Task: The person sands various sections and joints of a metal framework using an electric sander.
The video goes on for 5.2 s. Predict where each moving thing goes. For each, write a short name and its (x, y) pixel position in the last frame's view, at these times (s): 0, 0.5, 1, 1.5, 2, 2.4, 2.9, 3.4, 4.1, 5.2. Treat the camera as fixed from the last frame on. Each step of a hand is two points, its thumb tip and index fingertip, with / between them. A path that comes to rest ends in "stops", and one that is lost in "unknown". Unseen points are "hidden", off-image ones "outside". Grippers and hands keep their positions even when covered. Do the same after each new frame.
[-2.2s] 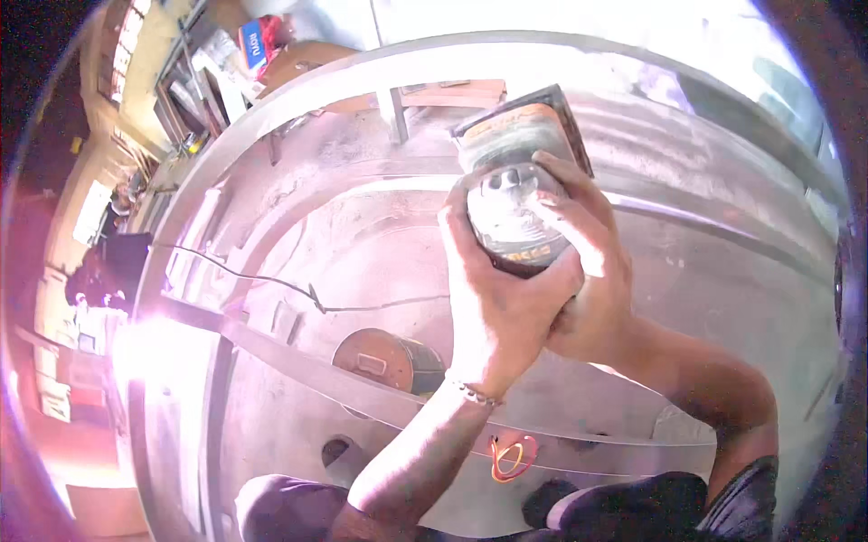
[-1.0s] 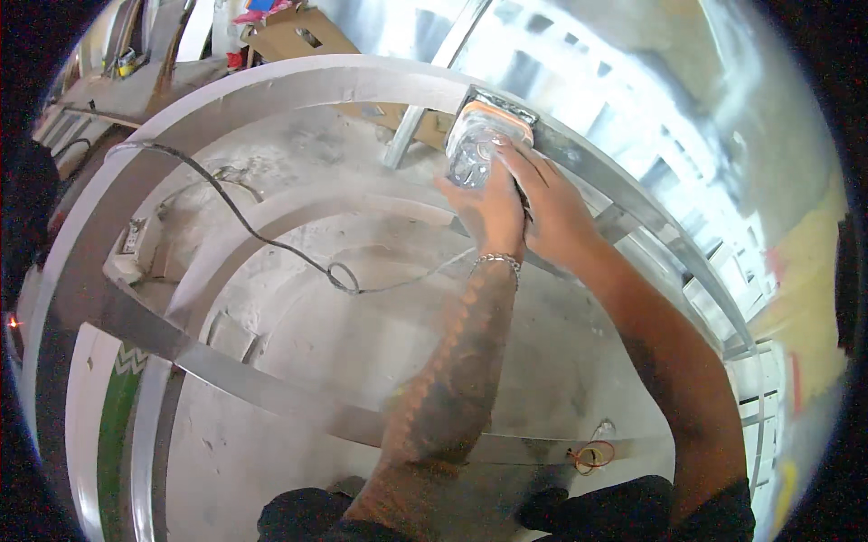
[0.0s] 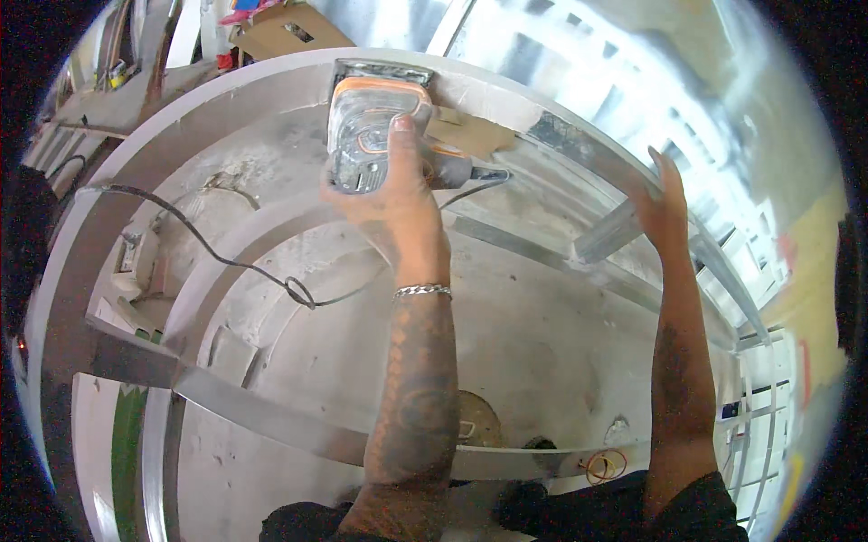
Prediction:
gray and orange electric sander: (382, 130) (351, 133) (249, 154) (362, 109) (453, 111) (424, 113) (337, 117) (464, 130) (508, 144) (519, 144)
left hand: (402, 116)/(340, 150) (357, 112)/(308, 146) (262, 128)/(216, 186) (385, 79)/(327, 115) (499, 99)/(419, 115) (468, 101)/(391, 121) (333, 97)/(328, 96) (470, 114)/(452, 122) (529, 144)/(457, 143) (549, 141)/(477, 142)
right hand: (632, 174)/(649, 146) (627, 185)/(649, 160) (629, 182)/(647, 160) (626, 183)/(642, 159) (626, 178)/(642, 155) (629, 189)/(650, 164) (626, 189)/(647, 163) (625, 189)/(646, 163) (618, 189)/(643, 161) (617, 187)/(643, 159)

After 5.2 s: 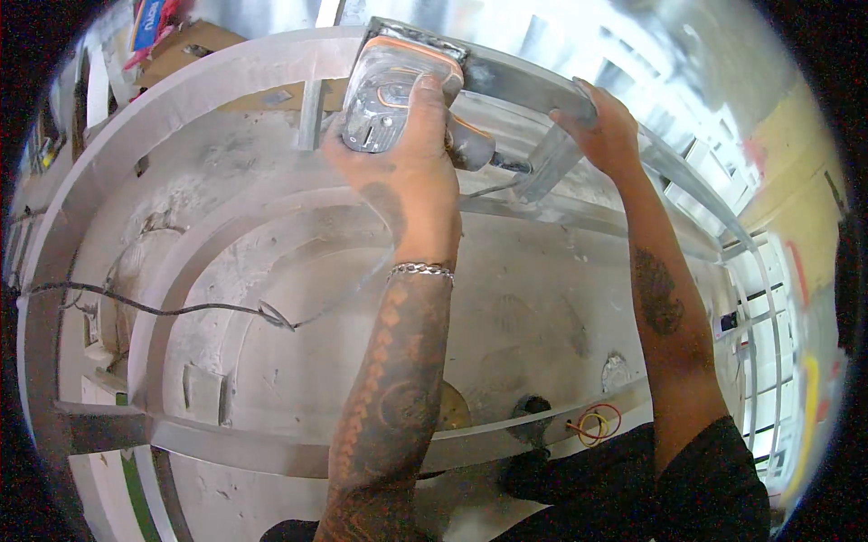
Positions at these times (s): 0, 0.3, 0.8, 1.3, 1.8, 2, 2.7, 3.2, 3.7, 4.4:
gray and orange electric sander: (400, 89) (407, 92) (421, 98) (349, 98) (374, 98) (358, 90) (366, 80) (433, 35) outside outside
left hand: (426, 74)/(360, 103) (439, 83)/(378, 107) (447, 84)/(390, 106) (329, 75)/(333, 82) (373, 80)/(343, 91) (336, 74)/(341, 73) (330, 42)/(335, 66) outside/(423, 8) outside outside
right hand: (551, 112)/(576, 76) (554, 114)/(578, 79) (551, 112)/(575, 77) (551, 114)/(575, 77) (549, 113)/(573, 75) (549, 113)/(576, 75) (553, 111)/(574, 77) (618, 51)/(619, 13) (523, 11)/outside (517, 11)/outside

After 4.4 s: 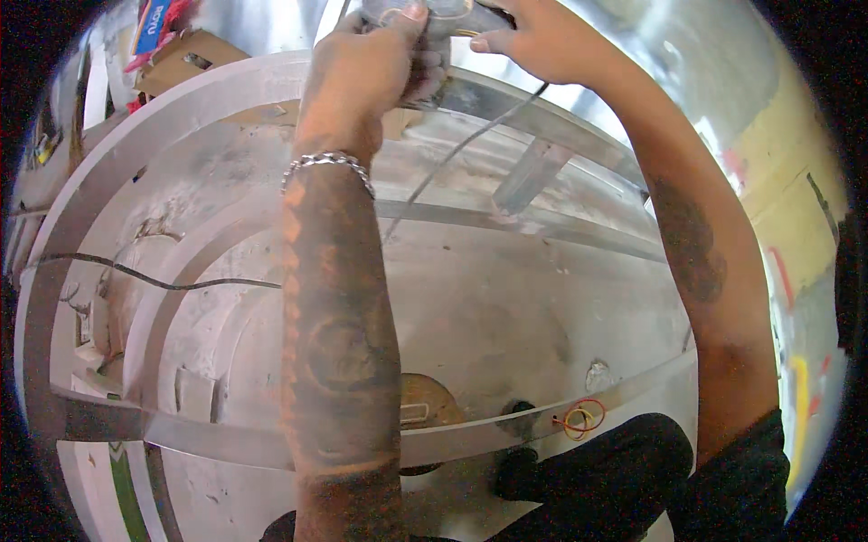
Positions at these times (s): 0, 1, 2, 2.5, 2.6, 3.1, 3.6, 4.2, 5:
gray and orange electric sander: (434, 24) (335, 120) (312, 120) (301, 119) (309, 118) (346, 115) (353, 114) (372, 126) (265, 137)
left hand: (419, 7)/(419, 15) (300, 129)/(318, 124) (278, 125)/(299, 121) (281, 121)/(266, 124) (290, 121)/(273, 123) (337, 123)/(313, 122) (354, 121)/(321, 116) (372, 138)/(341, 132) (241, 163)/(245, 160)
right hand: (496, 35)/outside (367, 191)/(358, 106) (353, 184)/(337, 105) (338, 186)/(324, 104) (347, 184)/(336, 101) (386, 185)/(380, 101) (385, 180)/(394, 97) (408, 183)/(403, 110) (324, 181)/(275, 122)

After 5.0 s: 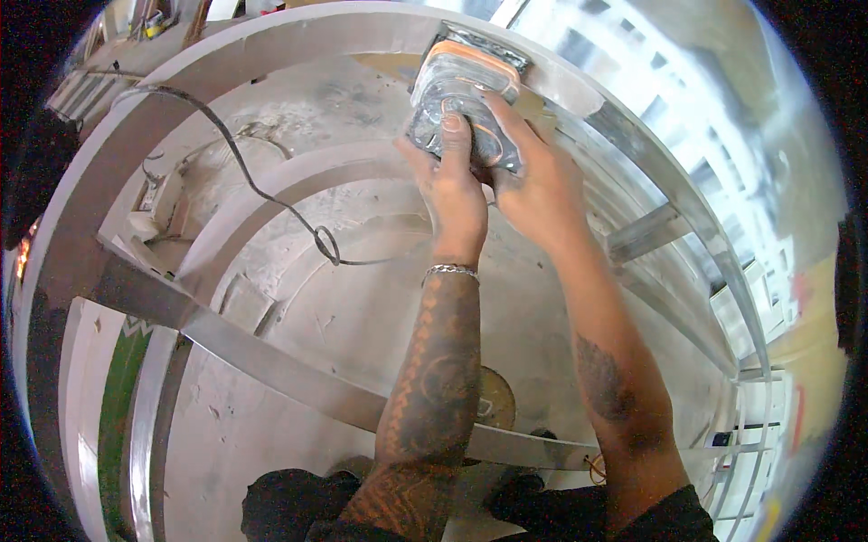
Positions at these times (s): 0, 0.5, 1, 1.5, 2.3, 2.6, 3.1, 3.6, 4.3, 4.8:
gray and orange electric sander: (465, 98) (405, 87) (499, 93) (559, 126) (511, 86) (533, 103) (552, 92) (559, 92) (540, 83) (549, 87)
left hand: (437, 109)/(424, 108) (375, 95)/(390, 91) (504, 91)/(459, 94) (598, 148)/(544, 120) (568, 130)/(490, 81) (576, 150)/(508, 86) (584, 144)/(545, 98) (574, 126)/(545, 90) (567, 121)/(534, 85) (572, 120)/(540, 87)
right hand: (501, 164)/(487, 90) (454, 137)/(432, 74) (522, 162)/(534, 84) (536, 179)/(593, 141) (550, 134)/(506, 117) (506, 140)/(568, 124) (529, 132)/(582, 119) (532, 126)/(580, 115) (513, 125)/(558, 110) (526, 127)/(566, 110)

